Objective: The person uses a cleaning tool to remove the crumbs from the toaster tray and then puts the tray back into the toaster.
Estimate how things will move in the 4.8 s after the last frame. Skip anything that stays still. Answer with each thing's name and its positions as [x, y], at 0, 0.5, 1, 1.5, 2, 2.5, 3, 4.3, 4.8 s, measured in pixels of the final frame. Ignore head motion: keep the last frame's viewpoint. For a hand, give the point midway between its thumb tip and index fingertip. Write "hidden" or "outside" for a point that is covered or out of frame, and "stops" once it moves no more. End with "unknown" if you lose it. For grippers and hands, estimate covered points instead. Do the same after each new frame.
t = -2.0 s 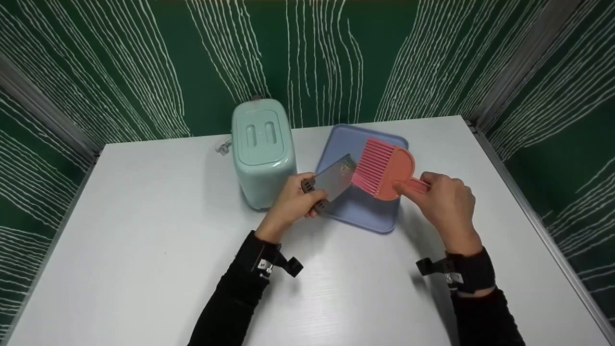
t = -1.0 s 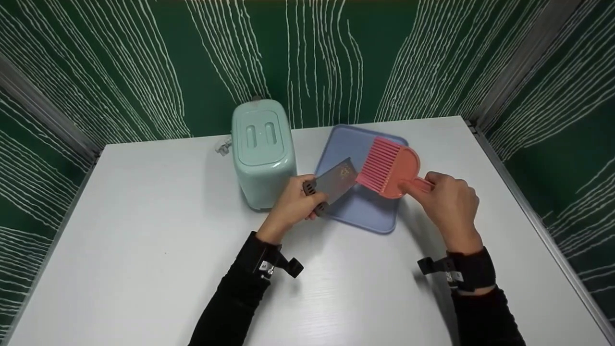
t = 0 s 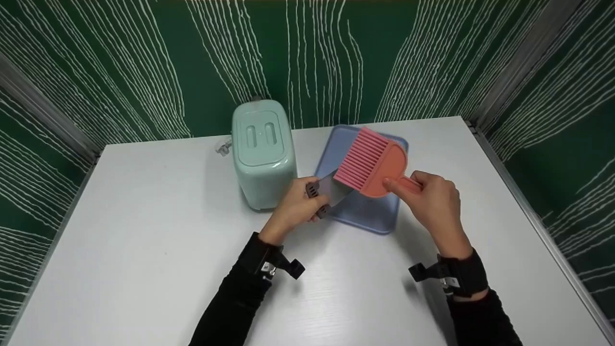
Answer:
pink hand brush: [377, 166] [380, 166] [386, 164] [391, 164] [393, 165] [394, 161] [371, 168] [385, 169] [388, 170]
right hand: [412, 188] [413, 188] [419, 187] [423, 187] [425, 188] [425, 185] [407, 190] [416, 190] [419, 190]

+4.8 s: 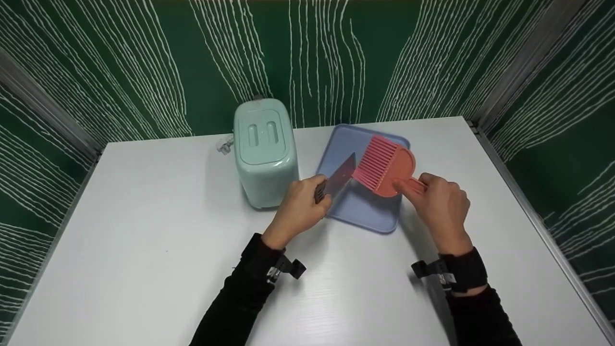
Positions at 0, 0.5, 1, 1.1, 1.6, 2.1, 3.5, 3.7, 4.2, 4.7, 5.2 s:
pink hand brush: [389, 169] [393, 161] [377, 168] [379, 168] [396, 166] [386, 167] [383, 174] [386, 173] [392, 170] [397, 158] [396, 161]

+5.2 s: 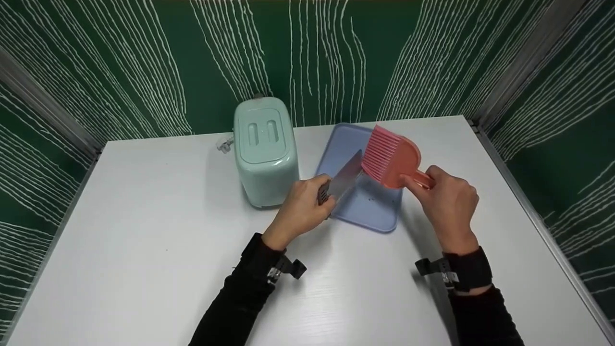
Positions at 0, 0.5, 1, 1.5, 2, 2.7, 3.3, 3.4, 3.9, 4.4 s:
pink hand brush: [396, 160] [392, 165] [394, 170] [384, 205] [370, 212] [375, 198] [379, 192] stops
right hand: [427, 184] [424, 187] [431, 190] [426, 212] [407, 219] [417, 206] [420, 203] stops

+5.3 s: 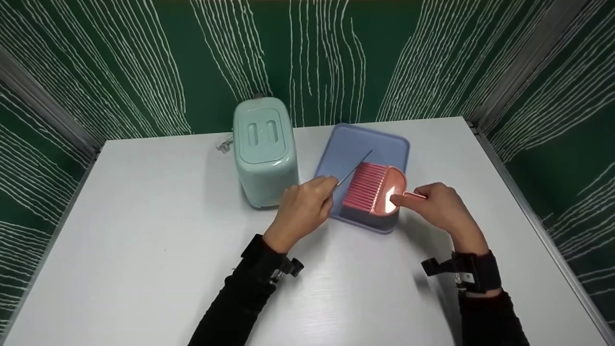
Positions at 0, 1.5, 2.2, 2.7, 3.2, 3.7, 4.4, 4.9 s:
pink hand brush: [381, 189] [383, 189] [379, 192] [369, 205] [378, 192] [383, 182] [384, 187] [375, 201]
right hand: [422, 201] [421, 201] [422, 203] [411, 213] [418, 202] [422, 198] [423, 200] [417, 210]

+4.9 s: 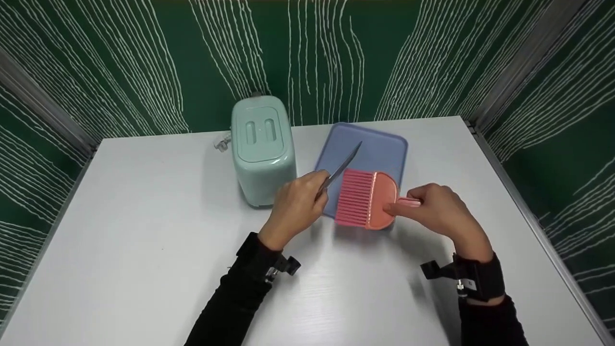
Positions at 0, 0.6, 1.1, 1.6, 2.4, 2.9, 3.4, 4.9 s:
metal toaster crumb tray: [339, 170] [343, 171] [345, 172] [344, 171] [343, 171] [342, 170] [339, 168] [336, 152]
pink hand brush: [374, 200] [377, 190] [392, 182] [409, 174] [443, 168] [447, 175] [442, 182] [435, 181]
left hand: [336, 188] [338, 189] [340, 189] [341, 186] [340, 188] [341, 187] [344, 184] [340, 162]
right hand: [415, 208] [418, 201] [431, 196] [446, 191] [472, 188] [476, 192] [468, 201] [451, 168]

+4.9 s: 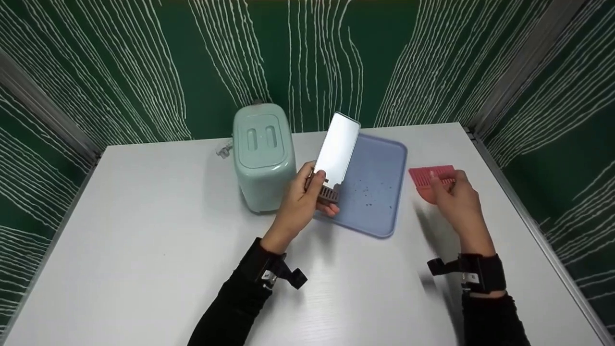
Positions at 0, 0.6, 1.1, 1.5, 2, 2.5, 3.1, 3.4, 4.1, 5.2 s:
metal toaster crumb tray: [335, 158] [346, 161] [358, 170] [359, 171] [358, 174] [350, 179] [331, 193] [317, 208] [299, 250] [279, 237]
left hand: [339, 167] [350, 175] [363, 185] [368, 190] [360, 182] [318, 158] [287, 160] stops
right hand: [450, 173] [387, 185] [363, 195] [363, 195] [365, 192] [359, 198] [343, 209] [329, 226] [313, 267] [292, 250]

